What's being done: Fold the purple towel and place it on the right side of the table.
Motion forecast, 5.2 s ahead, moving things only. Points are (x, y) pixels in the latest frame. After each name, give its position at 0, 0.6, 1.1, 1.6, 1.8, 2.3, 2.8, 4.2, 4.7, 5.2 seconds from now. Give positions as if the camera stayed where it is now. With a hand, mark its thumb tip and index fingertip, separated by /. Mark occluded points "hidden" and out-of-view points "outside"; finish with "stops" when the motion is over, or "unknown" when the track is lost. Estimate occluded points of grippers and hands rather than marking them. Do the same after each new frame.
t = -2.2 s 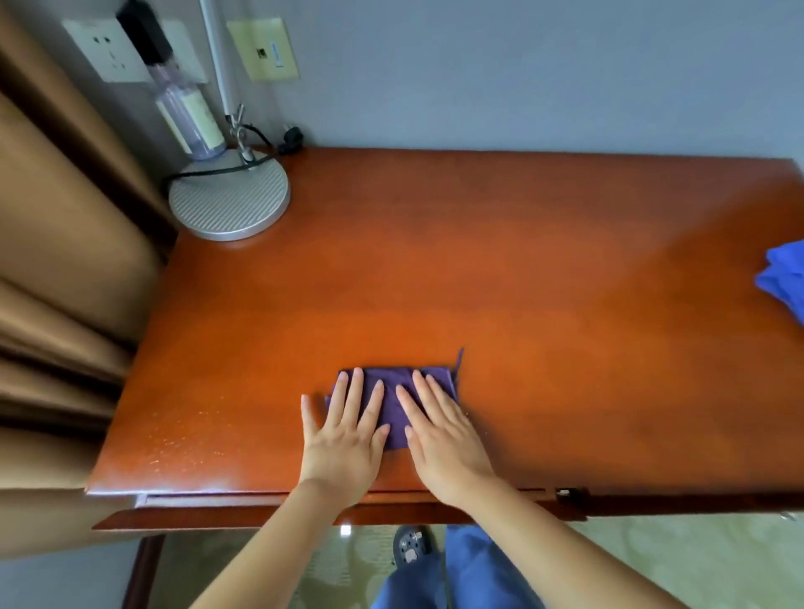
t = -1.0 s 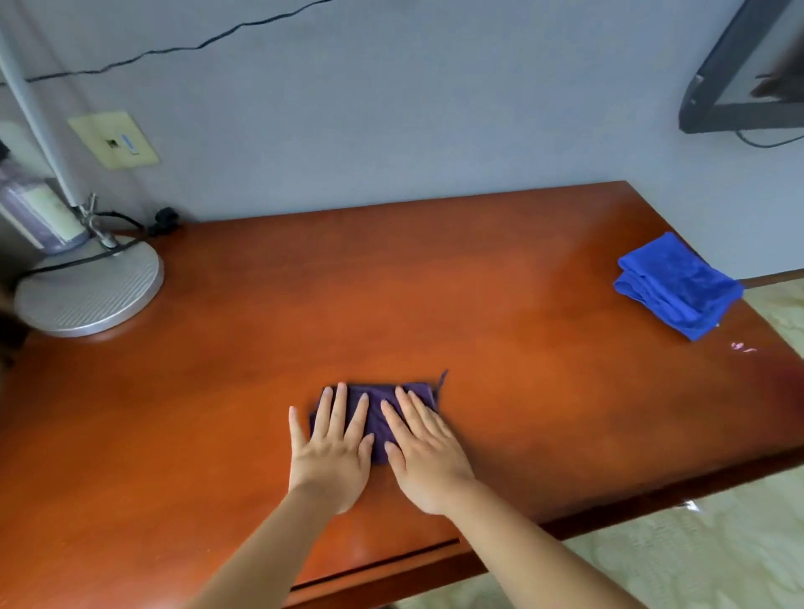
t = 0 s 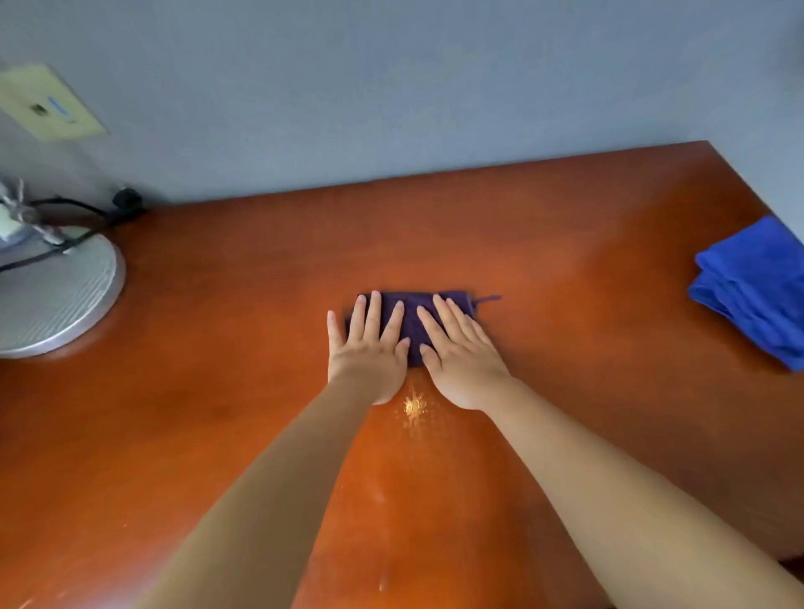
purple towel: (413, 326) (437, 409) (511, 568) (421, 357) (396, 298) (379, 233) (351, 255) (346, 263) (377, 191) (443, 247)
left hand: (404, 336)/(395, 298) (430, 424)/(415, 378) (498, 580)/(473, 514) (415, 372)/(399, 332) (389, 308)/(376, 276) (371, 238)/(363, 212) (342, 266)/(331, 237) (341, 273)/(326, 245) (373, 197)/(361, 175) (436, 257)/(427, 228)
right hand: (423, 341)/(422, 301) (452, 427)/(447, 378) outside/(510, 510) (436, 369)/(427, 325) (410, 307)/(404, 271) (388, 241)/(386, 213) (361, 258)/(354, 233) (359, 270)/(348, 246) (387, 197)/(382, 171) (455, 249)/(450, 223)

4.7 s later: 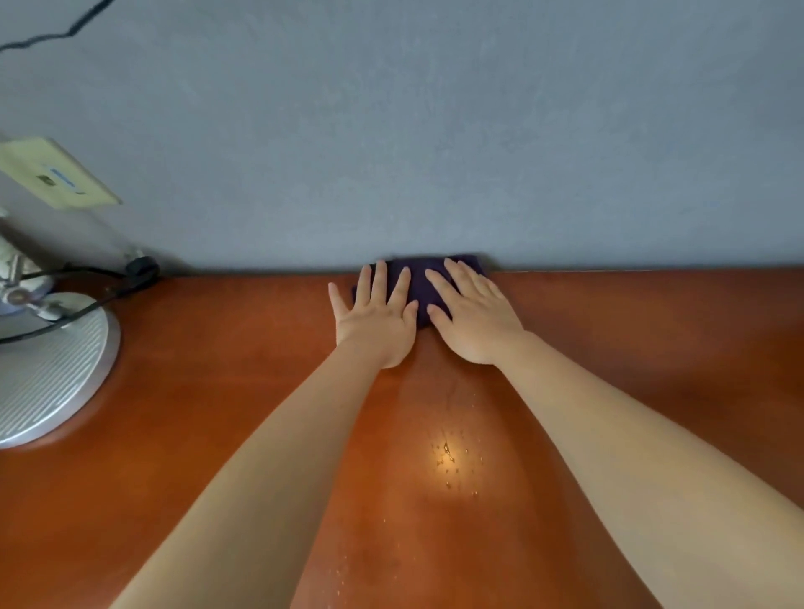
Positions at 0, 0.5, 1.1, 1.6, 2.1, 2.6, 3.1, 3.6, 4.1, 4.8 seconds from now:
purple towel: (420, 290) (491, 402) (525, 291) (565, 462) (575, 297) (603, 384) (615, 514) (581, 384) outside (626, 598)
left hand: (413, 298)/(403, 265) (480, 413)/(474, 361) (517, 301)/(505, 265) (552, 474)/(540, 414) (570, 305)/(556, 267) (595, 396)/(577, 349) (604, 536)/(584, 464) (572, 400)/(554, 351) outside outside/(585, 550)
right hand: (430, 302)/(431, 263) (506, 426)/(507, 366) (536, 305)/(539, 266) (593, 506)/(581, 425) (587, 311)/(585, 270) (618, 404)/(614, 353) (633, 547)/(626, 471) (598, 407)/(591, 354) outside outside/(634, 560)

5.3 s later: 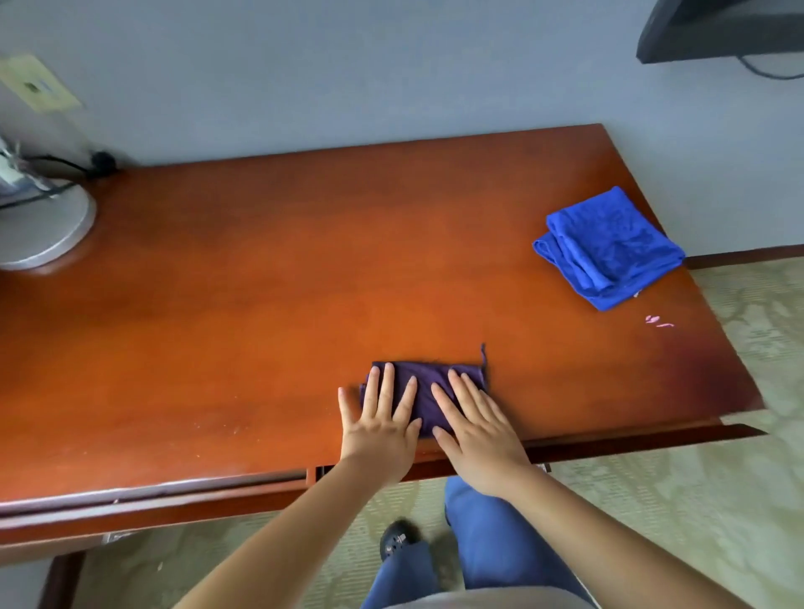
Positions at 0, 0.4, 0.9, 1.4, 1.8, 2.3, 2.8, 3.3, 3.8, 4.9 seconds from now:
purple towel: (425, 397) (461, 312) (461, 254) (510, 397) (497, 333) (474, 195) (473, 214) (519, 359) (520, 356) (586, 357)
left hand: (418, 416)/(410, 375) (455, 327)/(447, 294) (455, 267)/(444, 242) (503, 415)/(490, 374) (492, 348)/(480, 315) (470, 203)/(462, 182) (470, 225)/(459, 202) (514, 375)/(502, 339) (518, 373)/(506, 335) (582, 375)/(572, 339)
right hand: (436, 428)/(441, 391) (476, 326)/(472, 291) (472, 267)/(467, 236) (532, 426)/(515, 374) (510, 348)/(506, 308) (485, 203)/(480, 177) (484, 223)/(479, 196) (535, 381)/(525, 357) (534, 389)/(526, 367) (600, 371)/(600, 333)

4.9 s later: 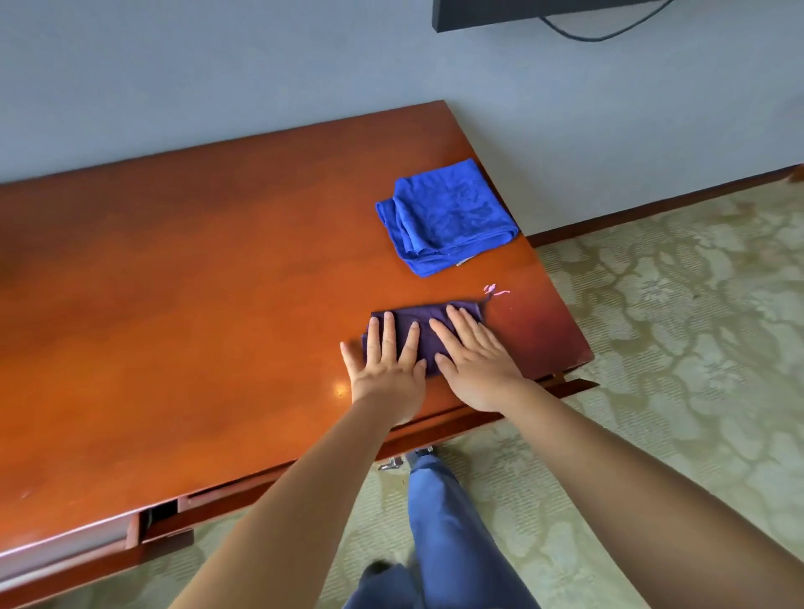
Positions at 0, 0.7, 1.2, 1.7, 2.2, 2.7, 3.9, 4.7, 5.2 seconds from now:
purple towel: (425, 338) (327, 266) (340, 153) (363, 152) (399, 135) (422, 148) (329, 203) (397, 354) (498, 357)
left hand: (420, 357)/(412, 322) (325, 278)/(312, 249) (338, 156)/(329, 137) (360, 155)/(353, 136) (397, 137)/(391, 118) (418, 150)/(415, 131) (325, 216)/(318, 193) (395, 374)/(383, 337) (500, 376)/(488, 336)
right hand: (437, 350)/(437, 310) (336, 273)/(326, 242) (348, 154)/(341, 133) (372, 153)/(363, 133) (415, 137)/(400, 110) (435, 152)/(425, 132) (333, 213)/(329, 185) (416, 376)/(398, 341) (533, 370)/(507, 341)

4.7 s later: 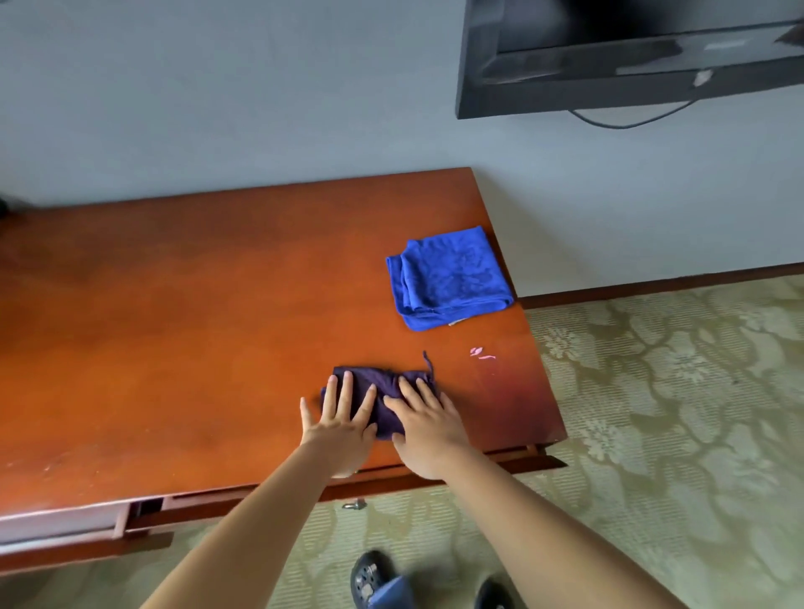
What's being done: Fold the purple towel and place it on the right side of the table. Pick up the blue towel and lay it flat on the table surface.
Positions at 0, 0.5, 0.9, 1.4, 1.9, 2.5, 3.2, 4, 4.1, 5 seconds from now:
purple towel: (382, 401) (481, 421) (487, 398) (484, 390) (478, 360) (494, 403) (490, 381) stops
blue towel: (450, 278) (450, 278) (450, 278) (450, 278) (450, 278) (450, 278) (450, 278) (449, 275) (449, 275) (406, 293)
left hand: (375, 420)/(372, 382) (473, 440)/(469, 399) (475, 402)/(469, 367) (459, 380)/(454, 362) (450, 379)/(459, 353) (475, 416)/(478, 380) (499, 435)/(473, 370) (431, 310)/(438, 281) (437, 316)/(435, 279) (382, 312)/(382, 295)
right hand: (392, 426)/(383, 388) (505, 440)/(486, 407) (508, 392)/(503, 383) (511, 386)/(513, 367) (494, 364)/(487, 341) (508, 418)/(499, 379) (498, 411)/(499, 358) (478, 292)/(487, 277) (479, 290)/(491, 271) (426, 259)/(429, 250)

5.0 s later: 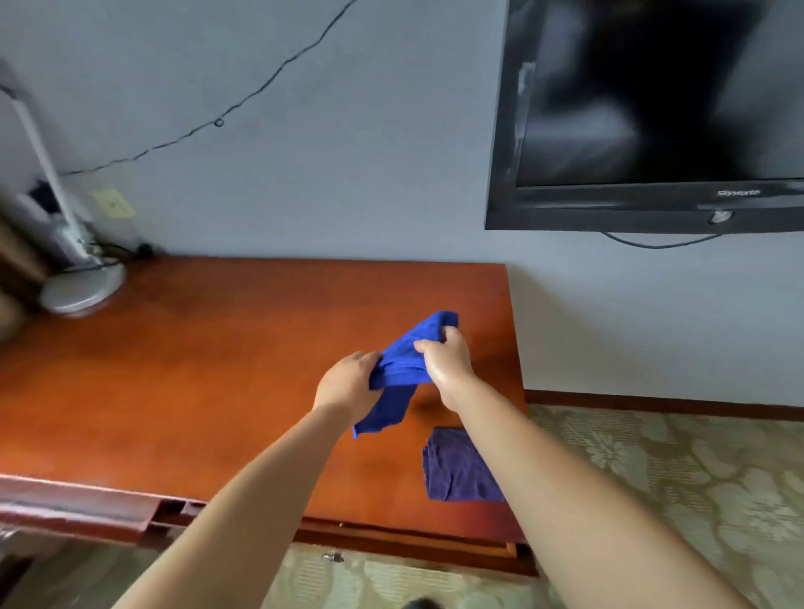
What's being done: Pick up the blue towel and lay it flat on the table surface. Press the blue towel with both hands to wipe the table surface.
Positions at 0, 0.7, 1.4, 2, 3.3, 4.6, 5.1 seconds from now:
blue towel: (402, 368) (198, 424) outside outside (12, 336) outside (6, 347)
left hand: (375, 381)/(381, 367) (167, 408)/(172, 397) outside outside (17, 330)/(25, 311) outside/(15, 335) outside/(28, 316)
right hand: (418, 343)/(425, 335) (225, 366)/(234, 373) (38, 377)/(29, 386) outside (6, 333)/(42, 313) (9, 347)/(52, 337) (10, 331)/(51, 314)

